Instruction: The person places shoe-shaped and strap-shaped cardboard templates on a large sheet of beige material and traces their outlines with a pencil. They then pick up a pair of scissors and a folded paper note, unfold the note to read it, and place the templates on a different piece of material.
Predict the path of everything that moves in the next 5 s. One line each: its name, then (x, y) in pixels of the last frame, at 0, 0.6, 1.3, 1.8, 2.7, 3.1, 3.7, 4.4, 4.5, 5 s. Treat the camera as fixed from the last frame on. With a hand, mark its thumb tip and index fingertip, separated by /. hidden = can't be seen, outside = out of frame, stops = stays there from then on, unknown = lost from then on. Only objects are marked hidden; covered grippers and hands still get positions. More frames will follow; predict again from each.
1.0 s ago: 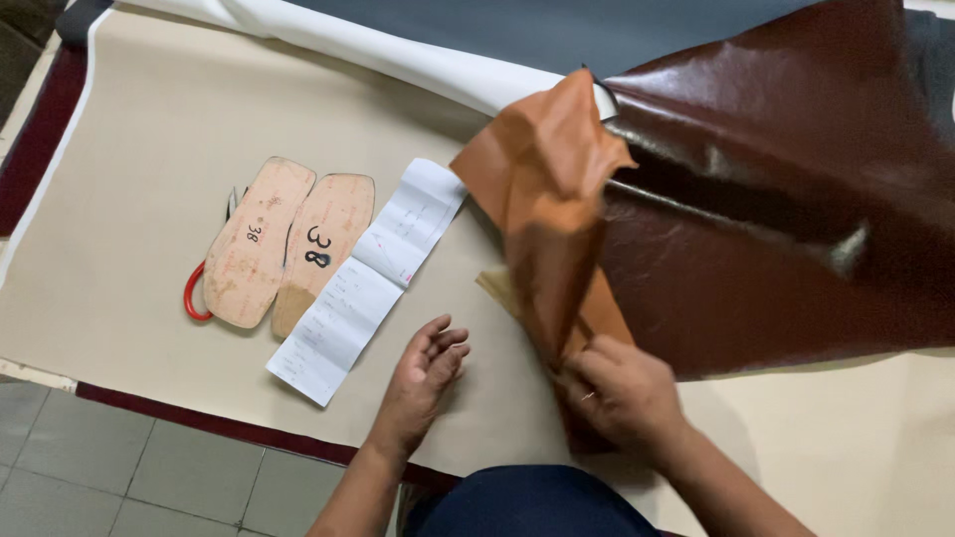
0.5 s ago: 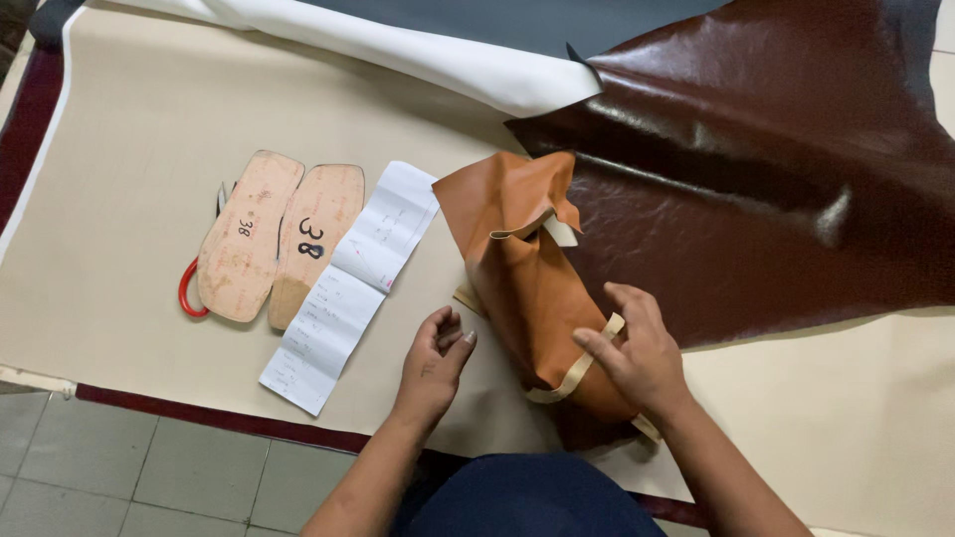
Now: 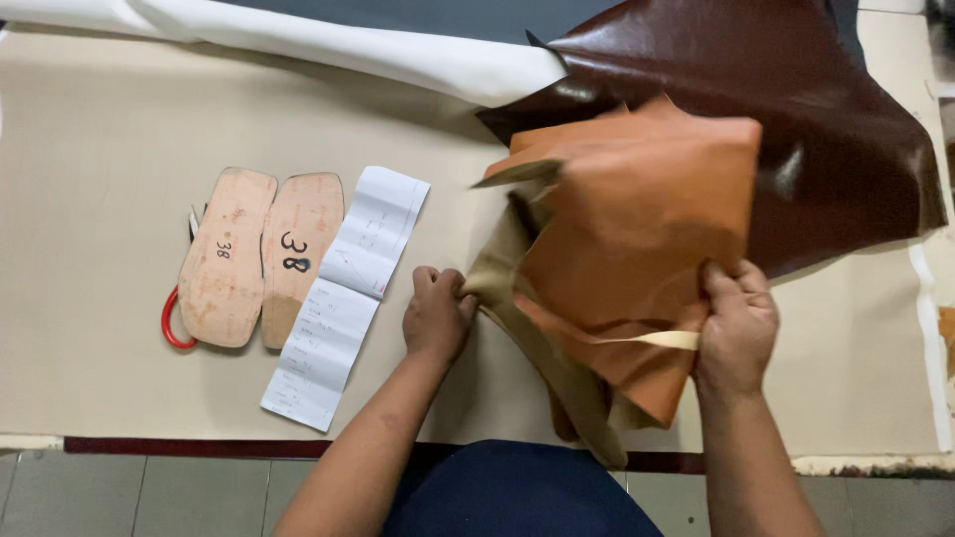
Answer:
orange-brown leather piece with tan underside: (619, 268) (596, 300) (579, 301) (646, 276) (657, 294) (642, 296) stops
pink strap-shaped cardboard templates: hidden (567, 347) (567, 347) (567, 347) (567, 347) (567, 347) (497, 318) (435, 331) stops
left hand: (474, 303)/(459, 286) (469, 305)/(447, 292) (451, 336)/(433, 298) (439, 319)/(423, 290) (501, 377)/(513, 328) (442, 334)/(436, 297) (460, 385)/(462, 336) (451, 389)/(447, 335) stops
right hand: (714, 273)/(707, 260) (585, 373)/(626, 353) (630, 267)/(679, 231) (870, 206)/(877, 198) (616, 352)/(640, 323) (564, 353)/(597, 327) (503, 359)/(540, 328) (460, 372)/(479, 360) (456, 375)/(477, 356) (456, 378)/(475, 350)

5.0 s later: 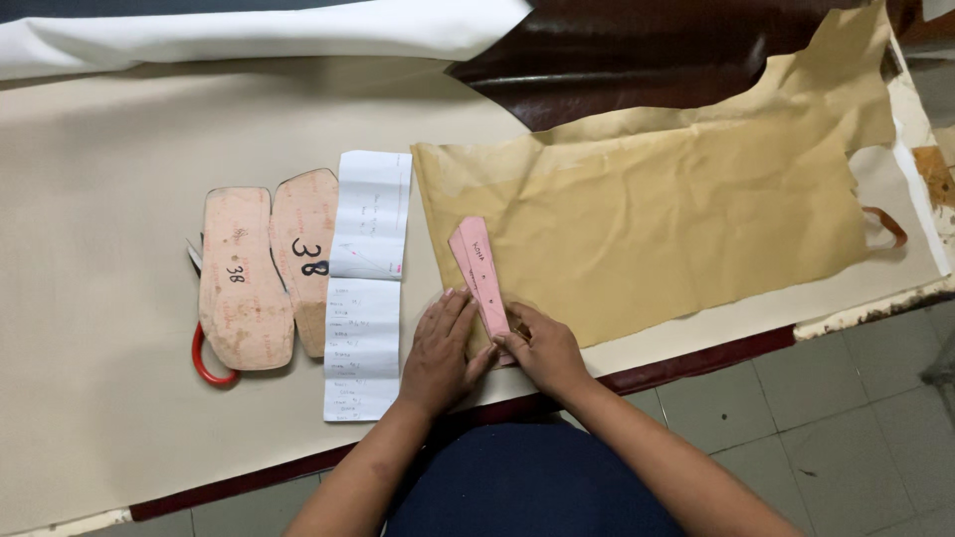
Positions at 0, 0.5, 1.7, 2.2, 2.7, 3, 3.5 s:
left hand: (492, 349)/(472, 300) (480, 366)/(468, 317) (342, 499)/(325, 483) outside outside outside outside
right hand: (499, 335)/(508, 305) (524, 269)/(524, 255) (445, 192)/(433, 194) (433, 171)/(434, 143) (264, 195)/(265, 173) outside outside

